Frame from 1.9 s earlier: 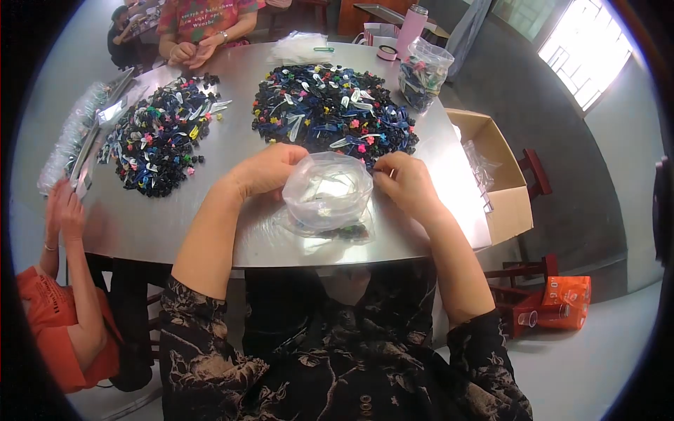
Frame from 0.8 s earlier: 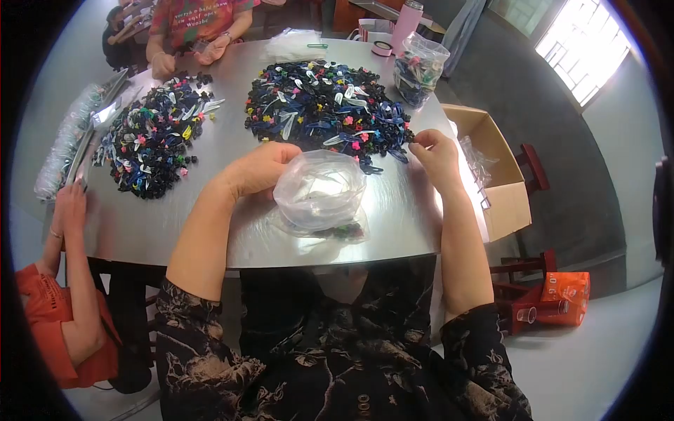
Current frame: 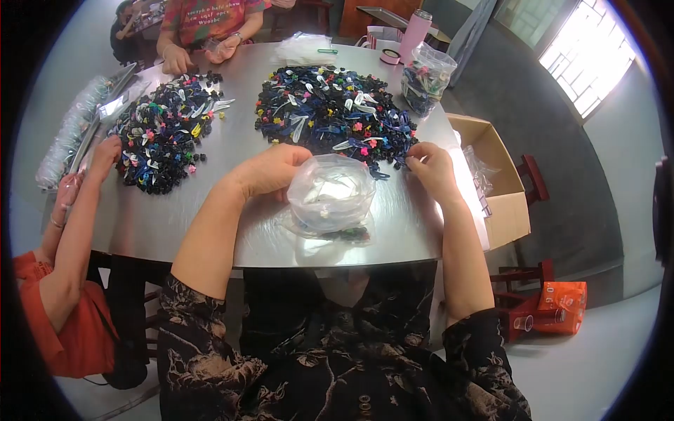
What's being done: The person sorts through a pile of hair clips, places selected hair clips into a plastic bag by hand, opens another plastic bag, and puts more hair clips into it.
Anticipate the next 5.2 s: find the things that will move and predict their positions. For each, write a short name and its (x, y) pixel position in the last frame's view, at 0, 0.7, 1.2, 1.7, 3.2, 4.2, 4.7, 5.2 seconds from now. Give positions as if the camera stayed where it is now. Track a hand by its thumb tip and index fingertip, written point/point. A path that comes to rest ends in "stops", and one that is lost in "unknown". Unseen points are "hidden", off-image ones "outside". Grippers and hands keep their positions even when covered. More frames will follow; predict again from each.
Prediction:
small black hair clip: hidden (410, 159) (383, 130) hidden hidden hidden hidden hidden
small black hair clip: hidden hidden hidden hidden (417, 146) (385, 135) (350, 149) hidden
right hand: (411, 160)/(412, 153) (414, 160)/(412, 155) (394, 141)/(389, 133) (401, 168)/(400, 159) (421, 148)/(424, 143) (395, 139)/(391, 132) (359, 153)/(354, 151) (419, 158)/(421, 152)

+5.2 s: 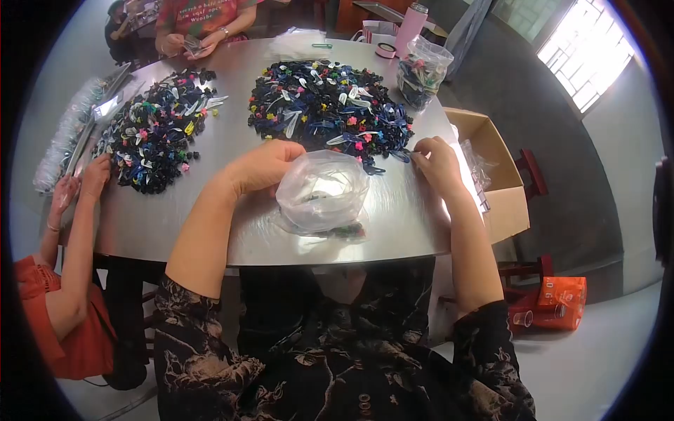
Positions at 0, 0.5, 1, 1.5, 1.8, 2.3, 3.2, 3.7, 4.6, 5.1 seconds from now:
small black hair clip: hidden (413, 121) (416, 148) (361, 144) hidden hidden hidden hidden hidden hidden
small black hair clip: hidden hidden hidden hidden hidden (407, 147) (379, 123) (349, 143) hidden hidden
right hand: (415, 152)/(417, 146) (417, 124)/(413, 116) (418, 151)/(419, 147) (365, 154)/(358, 139) (406, 121)/(404, 111) (413, 152)/(413, 143) (384, 132)/(385, 119) (360, 148)/(356, 138) (418, 144)/(417, 140) (430, 150)/(428, 139)

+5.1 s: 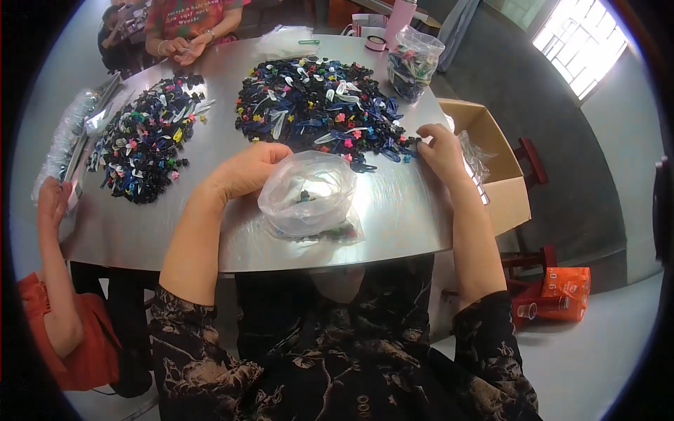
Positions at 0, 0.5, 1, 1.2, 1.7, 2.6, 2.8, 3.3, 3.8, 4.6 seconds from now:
small black hair clip: (416, 142) (402, 123) hidden hidden hidden hidden hidden hidden hidden hidden
small blue hair clip: hidden hidden hidden hidden (402, 141) (388, 148) (331, 144) hidden hidden hidden
right hand: (423, 143)/(421, 132) (406, 129)/(405, 121) (316, 183)/(307, 169) (376, 119)/(369, 114) (406, 143)/(407, 137) (394, 151)/(396, 143) (344, 154)/(344, 140) (387, 108)/(380, 107) (404, 140)/(401, 132) (411, 134)/(410, 128)

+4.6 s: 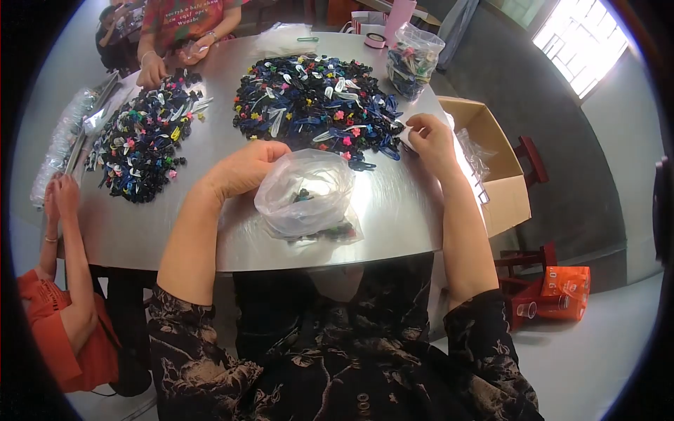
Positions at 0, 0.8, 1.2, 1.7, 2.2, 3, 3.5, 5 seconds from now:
small black hair clip: (408, 128) (331, 135) hidden hidden hidden hidden hidden hidden
small black hair clip: hidden hidden hidden hidden (407, 130) (325, 145) hidden hidden
right hand: (410, 132)/(410, 126) (338, 144)/(335, 131) (398, 101)/(392, 104) (406, 135)/(400, 123) (415, 135)/(409, 123) (340, 156)/(322, 136) (404, 122)/(402, 118) (392, 121)/(390, 110)

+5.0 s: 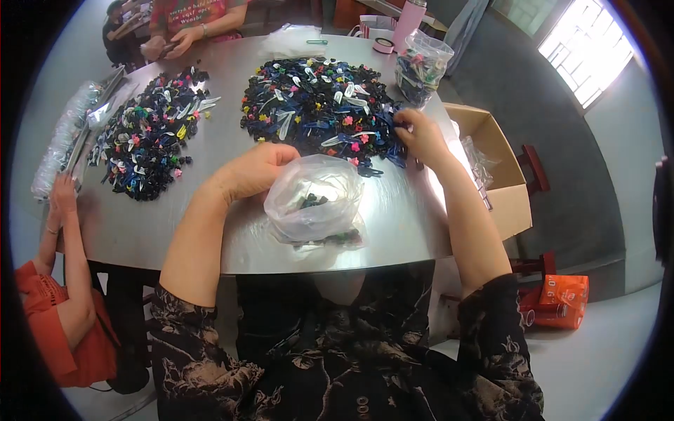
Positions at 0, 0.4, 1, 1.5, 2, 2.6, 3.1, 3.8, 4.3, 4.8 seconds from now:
small black hair clip: hidden hidden hidden hidden hidden hidden (406, 124) (346, 154) hidden hidden
right hand: (400, 128)/(398, 117) (434, 142)/(431, 138) (413, 132)/(413, 129) (415, 140)/(415, 133) (410, 130)/(407, 124) (406, 139)/(406, 131) (408, 130)/(408, 128) (353, 155)/(349, 145) (358, 181)/(358, 173) (418, 134)/(416, 126)

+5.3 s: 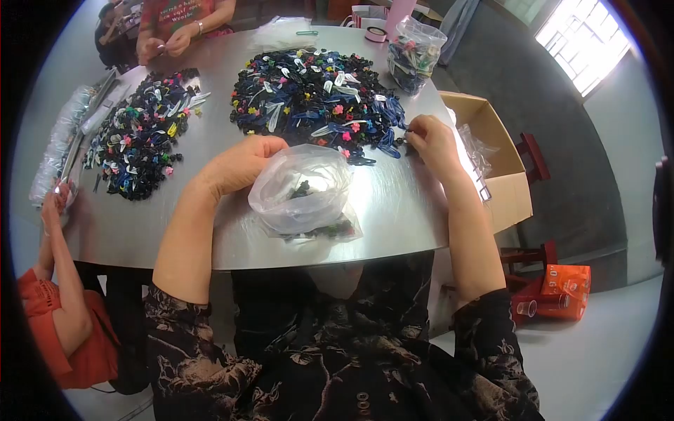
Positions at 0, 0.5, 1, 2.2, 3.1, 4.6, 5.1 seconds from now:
small black hair clip: hidden hidden hidden hidden hidden (390, 113) (318, 143)
right hand: (410, 136)/(412, 129) (404, 129)/(405, 128) (406, 124)/(406, 117) (405, 137)/(406, 131) (402, 114)/(404, 107) (393, 118)/(394, 115) (318, 157)/(310, 141)

